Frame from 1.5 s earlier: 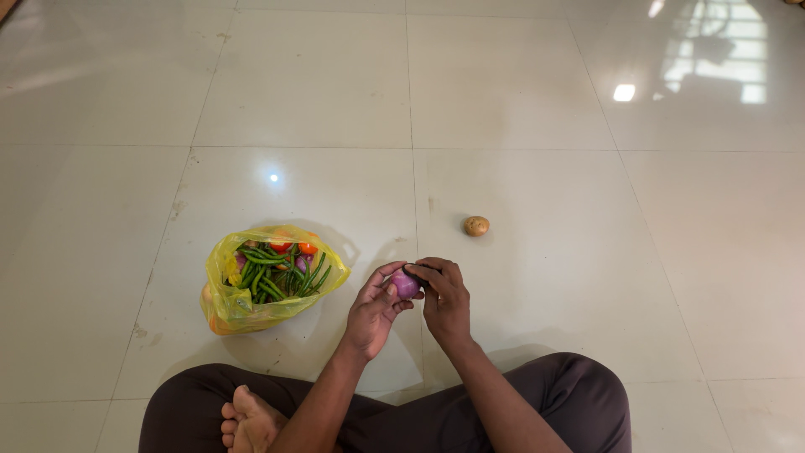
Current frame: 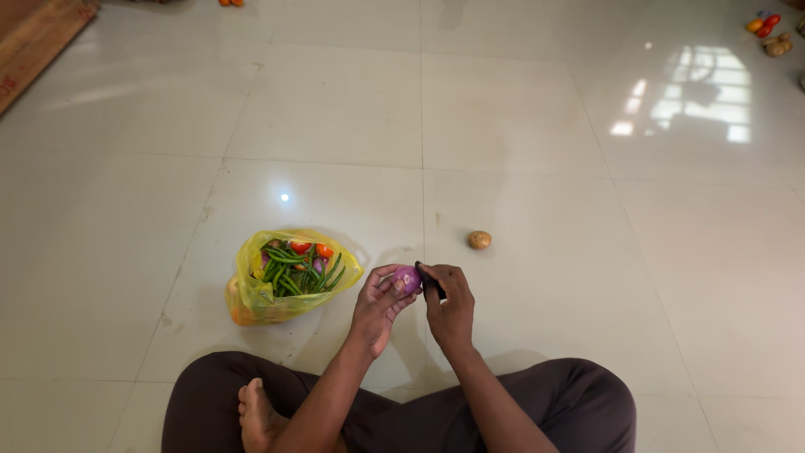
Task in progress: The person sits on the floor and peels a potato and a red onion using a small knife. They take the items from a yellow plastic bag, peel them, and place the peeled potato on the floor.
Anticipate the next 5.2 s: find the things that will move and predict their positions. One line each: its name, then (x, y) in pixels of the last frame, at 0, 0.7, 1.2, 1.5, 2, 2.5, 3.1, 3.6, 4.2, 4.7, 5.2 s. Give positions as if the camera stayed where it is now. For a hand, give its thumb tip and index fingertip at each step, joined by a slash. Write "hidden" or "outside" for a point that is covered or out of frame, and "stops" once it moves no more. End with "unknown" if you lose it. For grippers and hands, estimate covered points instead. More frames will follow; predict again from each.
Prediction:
red onion: (407, 279) (404, 274) (403, 268) (410, 274) (408, 277) (407, 277) (393, 266) (407, 280) (401, 270) stops
black scrub pad: (430, 282) (423, 281) (413, 275) (430, 270) (429, 274) (425, 274) (420, 281) (422, 275) (422, 276) (418, 284) (411, 284)
left hand: (401, 281)/(400, 268) (401, 277)/(397, 267) (401, 276)/(401, 258) (400, 277)/(407, 258) (403, 279)/(405, 261) (400, 280)/(411, 265) (403, 283)/(394, 253) (409, 297)/(408, 262) (401, 278)/(395, 258) (400, 282)/(392, 258) (398, 274)/(396, 257)

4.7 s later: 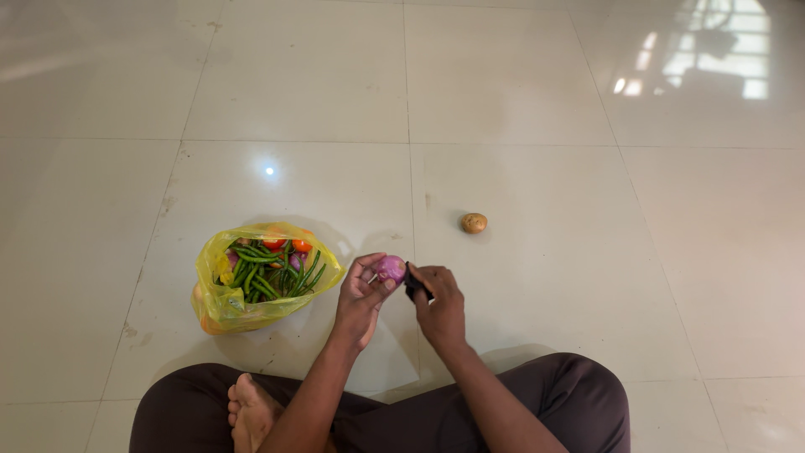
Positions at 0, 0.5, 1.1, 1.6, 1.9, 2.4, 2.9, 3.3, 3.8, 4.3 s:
left hand: (395, 283)/(385, 256) (392, 275)/(389, 255) (392, 279)/(384, 251) (403, 293)/(403, 260) (389, 278)/(379, 252) (398, 282)/(397, 255) (397, 284)/(397, 264) (395, 278)/(394, 258) (400, 283)/(401, 262) (401, 286)/(400, 259)
right hand: (420, 289)/(411, 264) (421, 290)/(405, 271) (414, 294)/(406, 273) (428, 277)/(415, 257) (418, 291)/(408, 271) (412, 290)/(400, 268) (419, 285)/(404, 266) (427, 266)/(423, 258) (420, 286)/(402, 271) (417, 286)/(402, 268)

